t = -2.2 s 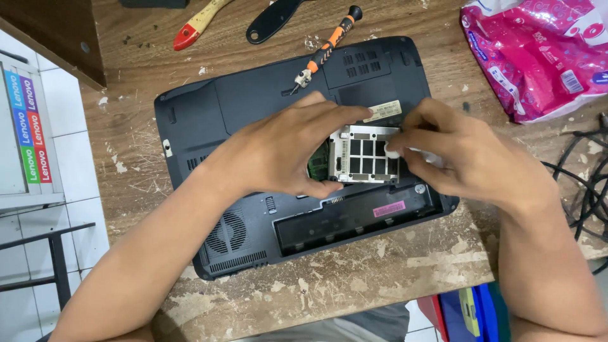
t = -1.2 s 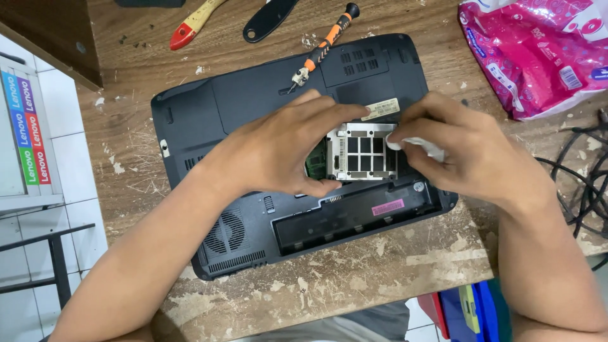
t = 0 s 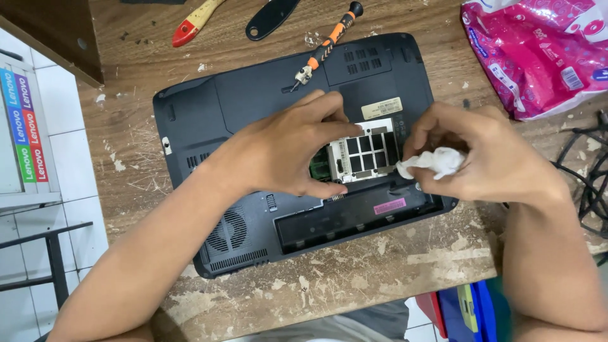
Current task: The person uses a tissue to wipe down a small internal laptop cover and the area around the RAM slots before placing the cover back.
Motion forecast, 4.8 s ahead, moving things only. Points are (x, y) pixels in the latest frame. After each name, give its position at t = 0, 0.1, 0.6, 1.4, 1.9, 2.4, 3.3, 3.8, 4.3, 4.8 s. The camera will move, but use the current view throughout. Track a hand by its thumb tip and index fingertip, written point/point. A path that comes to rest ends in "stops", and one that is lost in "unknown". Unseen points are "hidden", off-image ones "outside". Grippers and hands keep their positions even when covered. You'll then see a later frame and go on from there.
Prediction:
crumpled white tissue: (434, 162) (447, 145) (431, 159) (421, 149) (427, 142) (416, 161) (397, 169) (387, 190) (390, 179) (424, 129)
left hand: (339, 195)/(356, 133) (340, 195)/(356, 131) (348, 201)/(362, 114) (356, 201)/(354, 118) (355, 201)/(353, 119) (354, 210)/(356, 124) (345, 211)/(362, 125) (347, 212)/(361, 126) (347, 211)/(362, 123) (347, 206)/(369, 123)
right hand: (423, 175)/(414, 150) (428, 161)/(428, 131) (414, 163)/(399, 161) (406, 160)/(421, 138) (417, 149)/(423, 134) (391, 166)/(395, 161) (383, 173)/(379, 164) (375, 188)/(365, 180) (395, 169)/(374, 168) (402, 122)/(425, 109)

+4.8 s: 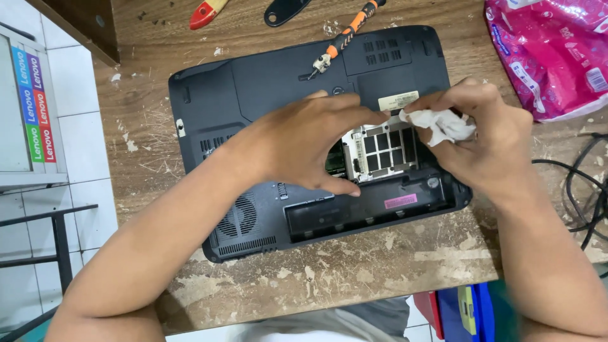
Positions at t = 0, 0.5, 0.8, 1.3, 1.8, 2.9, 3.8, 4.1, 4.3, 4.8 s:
small metal cover with black grid: (380, 149) (381, 144) (380, 148) (379, 151) (380, 145) (366, 134) (366, 132) (368, 136) (369, 136) (375, 129)
crumpled white tissue: (442, 124) (453, 121) (438, 141) (436, 147) (462, 121) (432, 132) (384, 149) (387, 137) (407, 154) (468, 122)
left hand: (358, 199)/(385, 116) (355, 185)/(378, 111) (355, 188)/(376, 114) (355, 193)/(373, 118) (359, 201)/(355, 128) (356, 154)/(393, 78) (367, 159)/(372, 98) (366, 162)/(373, 102) (368, 165)/(373, 105) (363, 154)/(373, 94)
right hand: (419, 117)/(445, 104) (431, 111)/(427, 110) (419, 145)/(408, 138) (423, 153)/(404, 147) (444, 114)/(430, 107) (426, 123)/(417, 104) (393, 155)/(380, 134) (397, 145)/(391, 134) (391, 154)/(386, 145) (462, 107)/(456, 99)

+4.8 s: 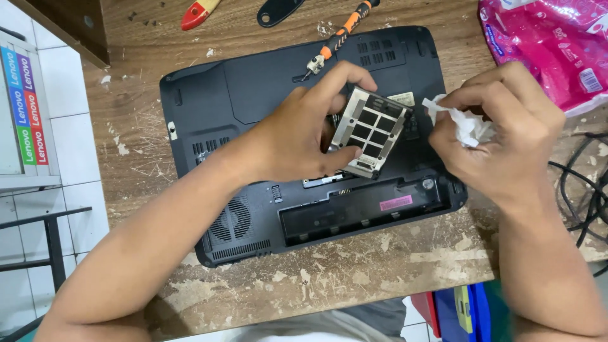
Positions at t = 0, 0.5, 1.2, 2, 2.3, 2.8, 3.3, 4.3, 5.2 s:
small metal cover with black grid: (370, 132) (375, 117) (368, 107) (363, 134) (360, 136) (367, 143) (367, 144) (364, 148) (364, 149)
crumpled white tissue: (463, 124) (447, 149) (445, 137) (413, 152) (410, 160) (410, 164) (415, 170) (412, 155) (391, 149)
left hand: (358, 157)/(368, 97) (362, 143)/(372, 76) (361, 135)/(363, 64) (355, 162)/(374, 97) (363, 168)/(377, 93) (362, 205)/(390, 102) (359, 206)/(389, 105) (356, 210)/(390, 114) (356, 211)/(390, 112)
right hand: (457, 109)/(451, 101) (427, 141)/(422, 137) (403, 135)/(436, 119) (401, 146)/(395, 143) (400, 156)/(389, 147) (395, 161)/(392, 154) (398, 166)/(392, 160) (408, 163)/(398, 145) (391, 158)/(388, 144)

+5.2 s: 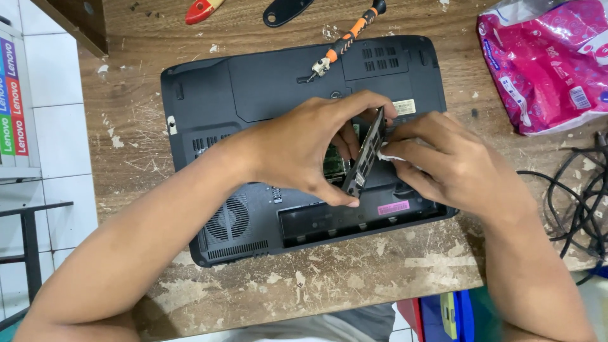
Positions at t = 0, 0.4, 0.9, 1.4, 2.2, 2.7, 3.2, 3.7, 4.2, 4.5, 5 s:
crumpled white tissue: (390, 154) (395, 149) (391, 155) (394, 146) (394, 141) (383, 153) (382, 153) (387, 149) (388, 158) (382, 152) (383, 154)
left hand: (356, 213)/(393, 117) (356, 215)/(391, 120) (355, 214)/(390, 119) (354, 204)/(385, 115) (353, 201)/(388, 115) (355, 204)/(394, 112) (356, 198)/(393, 107) (354, 198)/(393, 108) (354, 203)/(392, 112) stops
right hand: (390, 163)/(388, 149) (392, 162)/(388, 150) (394, 167)/(383, 155) (394, 159)/(380, 146) (398, 146)/(381, 144) (396, 158)/(371, 159) (396, 160)/(371, 160) (392, 158)/(372, 159) (393, 162)/(389, 153) (387, 155)/(380, 149) (385, 161)/(376, 158)

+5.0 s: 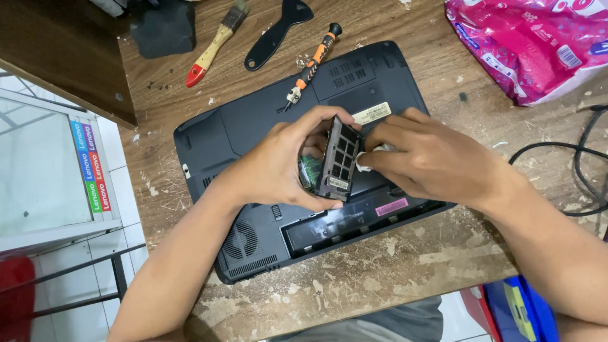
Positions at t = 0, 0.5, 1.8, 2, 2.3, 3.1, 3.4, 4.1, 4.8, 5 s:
crumpled white tissue: (371, 159) (372, 172) (367, 164) (366, 168) (362, 177) (384, 158) (386, 148) (380, 149) (370, 158) (366, 168)
right hand: (374, 165)/(364, 164) (380, 174)/(366, 179) (380, 171)/(361, 170) (381, 174)/(362, 174) (377, 174)/(363, 181) (397, 163)/(381, 156) (398, 156)/(384, 145) (392, 152)/(379, 145) (388, 164)/(371, 158) (381, 173)/(366, 168)

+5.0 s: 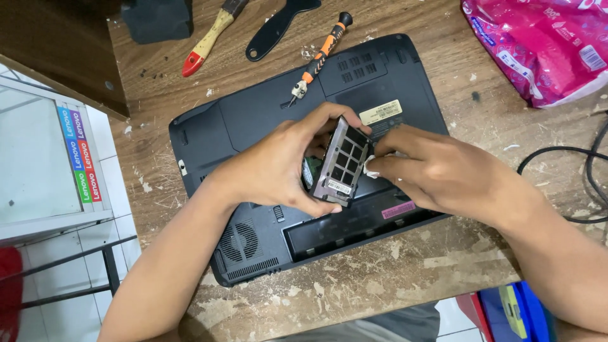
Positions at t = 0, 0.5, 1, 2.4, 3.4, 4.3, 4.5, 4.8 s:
crumpled white tissue: (373, 168) (369, 188) (381, 195) (387, 181) (394, 181) (387, 197) (389, 203) (400, 198)
right hand: (389, 173)/(373, 168) (385, 190)/(369, 193) (374, 198)/(364, 186) (370, 185)/(377, 176) (374, 177)/(381, 175) (367, 198)/(368, 195) (370, 206)/(368, 202) (379, 199)/(380, 198)

